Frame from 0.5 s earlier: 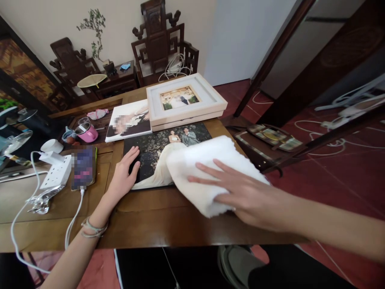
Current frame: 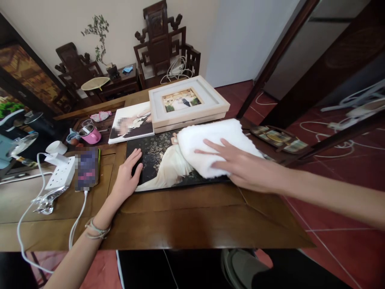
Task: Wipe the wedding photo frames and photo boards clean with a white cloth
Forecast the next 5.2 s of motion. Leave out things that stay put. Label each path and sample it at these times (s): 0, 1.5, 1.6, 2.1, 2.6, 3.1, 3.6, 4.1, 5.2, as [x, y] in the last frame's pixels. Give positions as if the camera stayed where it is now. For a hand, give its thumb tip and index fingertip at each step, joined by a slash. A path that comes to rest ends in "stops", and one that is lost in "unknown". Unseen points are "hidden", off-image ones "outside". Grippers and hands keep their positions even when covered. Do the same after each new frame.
folded white cloth: [217, 146] [184, 137] [183, 135] [197, 188] [172, 141] [176, 168] [170, 154] [183, 149] [146, 138]
right hand: [234, 170]/[209, 174] [193, 157]/[170, 157] [191, 154]/[168, 154] [205, 219]/[181, 220] [176, 163]/[155, 161] [178, 197]/[157, 193] [170, 180]/[151, 175] [184, 174]/[163, 171] [144, 152]/[129, 153]

